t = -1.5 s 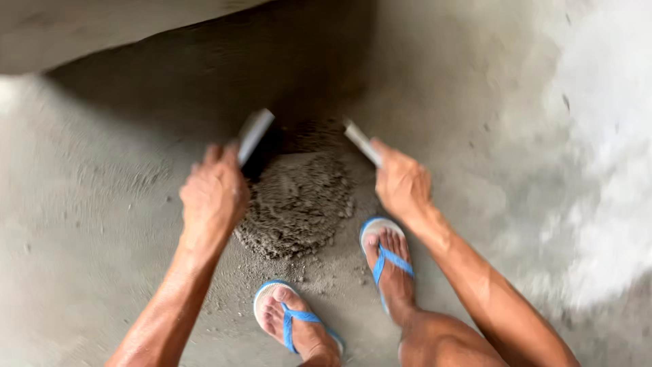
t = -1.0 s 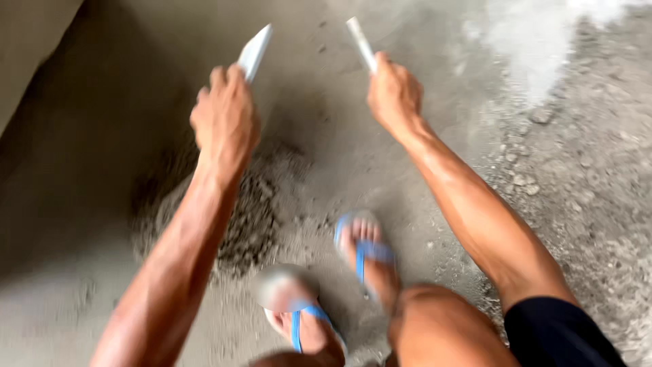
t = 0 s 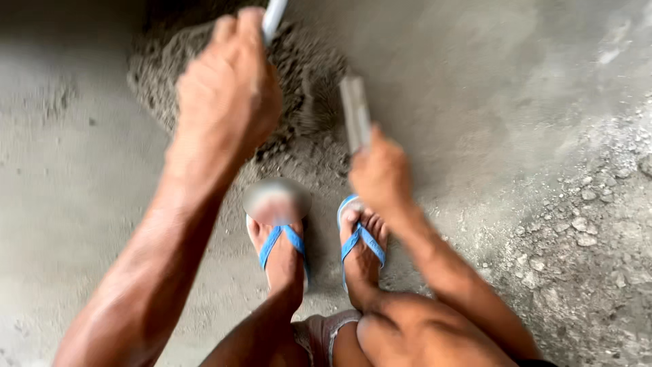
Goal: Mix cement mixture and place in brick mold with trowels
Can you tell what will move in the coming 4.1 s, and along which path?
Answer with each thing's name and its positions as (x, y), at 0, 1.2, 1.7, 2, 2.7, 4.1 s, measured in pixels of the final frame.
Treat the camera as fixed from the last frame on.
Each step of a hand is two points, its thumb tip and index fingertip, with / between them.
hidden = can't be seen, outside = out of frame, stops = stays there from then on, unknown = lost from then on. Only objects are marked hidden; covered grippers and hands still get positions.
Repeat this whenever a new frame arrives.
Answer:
flat white rectangular trowel: (273, 18) (52, 91) (105, 90) (98, 85) (116, 115) (64, 182)
flat white rectangular trowel: (356, 114) (289, 20) (208, 57) (130, 110) (181, 45) (194, 211)
damp gray cement mixture: (270, 92) (189, 101) (186, 108) (171, 106) (189, 116) (204, 87)
left hand: (255, 48)/(260, 41) (79, 138)/(58, 101) (134, 132)/(102, 97) (131, 131)/(101, 97) (149, 161)/(114, 124) (73, 206)/(54, 161)
right hand: (365, 149)/(366, 144) (300, 24)/outside (227, 82)/(242, 89) (171, 125)/(165, 116) (233, 41)/(192, 32) (226, 202)/(223, 200)

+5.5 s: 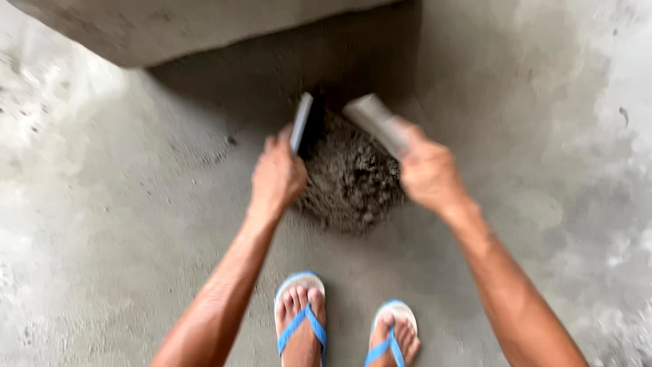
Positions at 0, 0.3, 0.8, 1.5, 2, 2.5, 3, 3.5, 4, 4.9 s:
flat white rectangular trowel: (305, 124) (297, 113) (325, 145) hidden hidden hidden outside outside outside (195, 117)
flat white rectangular trowel: (377, 125) (461, 219) (363, 220) (524, 191) outside outside outside outside outside (470, 173)
damp gray cement mixture: (349, 173) (348, 166) (349, 185) outside outside outside stops
left hand: (293, 162)/(291, 130) (272, 138)/(281, 121) (317, 169)/(334, 140) unknown
right hand: (409, 151)/(396, 125) (477, 216)/(473, 195) (373, 197)/(362, 181) (578, 17)/(479, 11) outside outside unknown

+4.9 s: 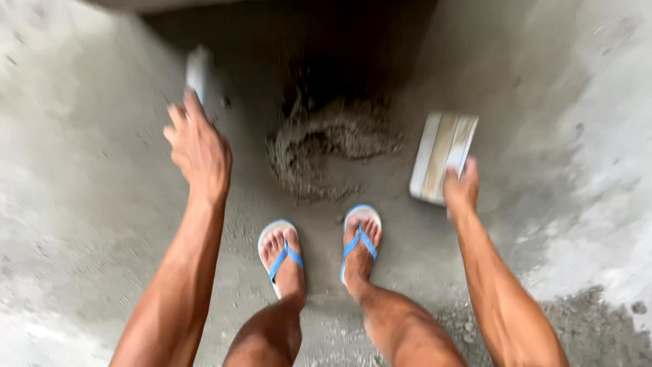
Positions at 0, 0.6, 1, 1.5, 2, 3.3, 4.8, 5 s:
flat white rectangular trowel: (197, 76) (198, 112) (235, 117) (305, 132) (248, 102) hidden hidden hidden
flat white rectangular trowel: (443, 158) (341, 235) (327, 160) (357, 164) (370, 182) hidden hidden hidden
damp gray cement mixture: (324, 146) (324, 146) (314, 123) (333, 140) (346, 142) (319, 143) stops
left hand: (197, 134)/(191, 95) (204, 142)/(191, 116) (236, 149)/(225, 126) (305, 147)/(314, 121) (244, 155)/(232, 106) unknown
right hand: (450, 163)/(468, 156) (375, 224)/(365, 228) (350, 168)/(345, 157) (360, 135)/(355, 120) (384, 151)/(377, 134) unknown

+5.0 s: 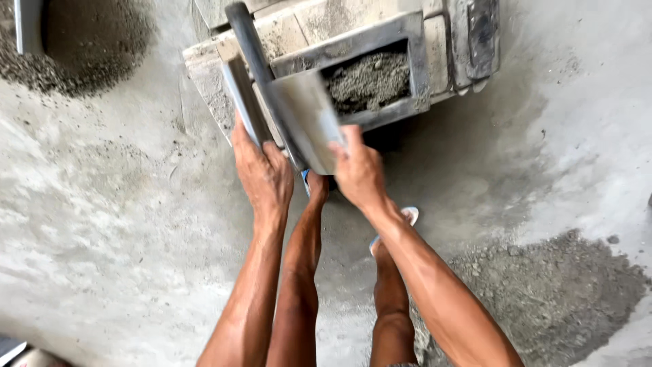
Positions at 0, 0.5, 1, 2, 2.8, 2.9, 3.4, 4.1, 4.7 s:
flat white rectangular trowel: (247, 102) (267, 103) (317, 179) (324, 201) (328, 188) (344, 175) (346, 196) (332, 196) (333, 238)
flat white rectangular trowel: (308, 120) (409, 82) (475, 143) (364, 132) (395, 197) (395, 216) (437, 178) (392, 194) (415, 233)
damp gray cement mixture: (369, 82) (369, 82) (369, 82) (369, 82) (369, 82) (369, 82) (369, 82) (374, 179) (390, 197)
left hand: (263, 147)/(238, 104) (280, 146)/(256, 103) (326, 213)/(312, 183) (325, 206)/(324, 201) (334, 202)/(328, 191) (338, 190)/(339, 179) (347, 211)/(339, 198) (335, 212)/(327, 200) (350, 262)/(326, 238)
right hand: (332, 145)/(336, 138) (412, 107)/(428, 97) (478, 172)/(489, 162) (384, 138)/(378, 133) (410, 194)/(400, 194) (405, 202)/(403, 204) (444, 177)/(441, 164) (395, 182)/(390, 173) (434, 214)/(425, 199)

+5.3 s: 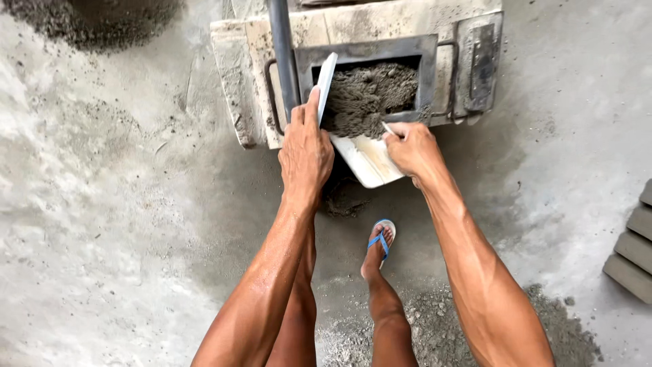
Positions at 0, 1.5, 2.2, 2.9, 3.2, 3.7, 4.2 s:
flat white rectangular trowel: (324, 88) (337, 117) (345, 191) (307, 110) (323, 85) (290, 99) (312, 232)
flat white rectangular trowel: (367, 153) (414, 164) (435, 153) (426, 84) (414, 91) (372, 93) (407, 235)
left hand: (315, 134)/(315, 89) (328, 165)/(327, 116) (347, 227)/(340, 194) (318, 148)/(300, 112) (336, 124)/(314, 82) (288, 138)/(278, 93) (312, 259)/(310, 230)
right hand: (386, 135)/(383, 127) (441, 155)/(436, 162) (437, 167)/(462, 160) (440, 105)/(450, 91) (416, 112)/(439, 98) (395, 109)/(397, 113) (410, 249)/(419, 239)

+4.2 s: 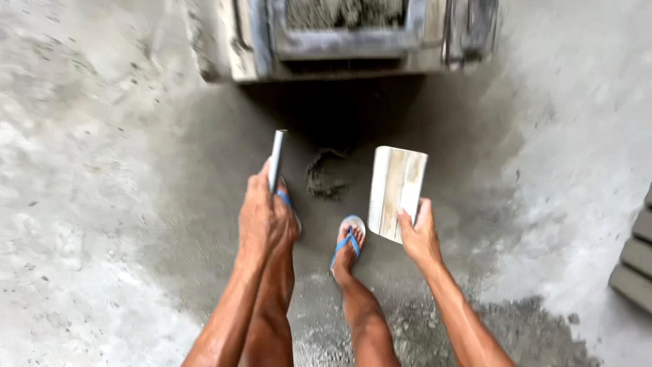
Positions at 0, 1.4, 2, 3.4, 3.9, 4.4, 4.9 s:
flat white rectangular trowel: (276, 161) (252, 162) (291, 173) (326, 146) (291, 22) (302, 6) (331, 9)
flat white rectangular trowel: (397, 194) (328, 219) (394, 188) (378, 152) (349, 58) (369, 43) (409, 27)
damp gray cement mixture: (344, 12) (344, 12) (326, 180) (365, 154) outside outside outside
left hand: (273, 198)/(274, 159) (256, 184)/(250, 170) (285, 183)/(282, 168) (329, 175)/(327, 141) (293, 38)/(297, 21) (310, 13)/(314, 12) (339, 11)/(326, 11)
right hand: (401, 209)/(412, 201) (347, 213)/(343, 214) (395, 195)/(405, 188) (387, 164)/(389, 143) (359, 55)/(366, 41) (377, 39)/(376, 33) (425, 20)/(423, 16)

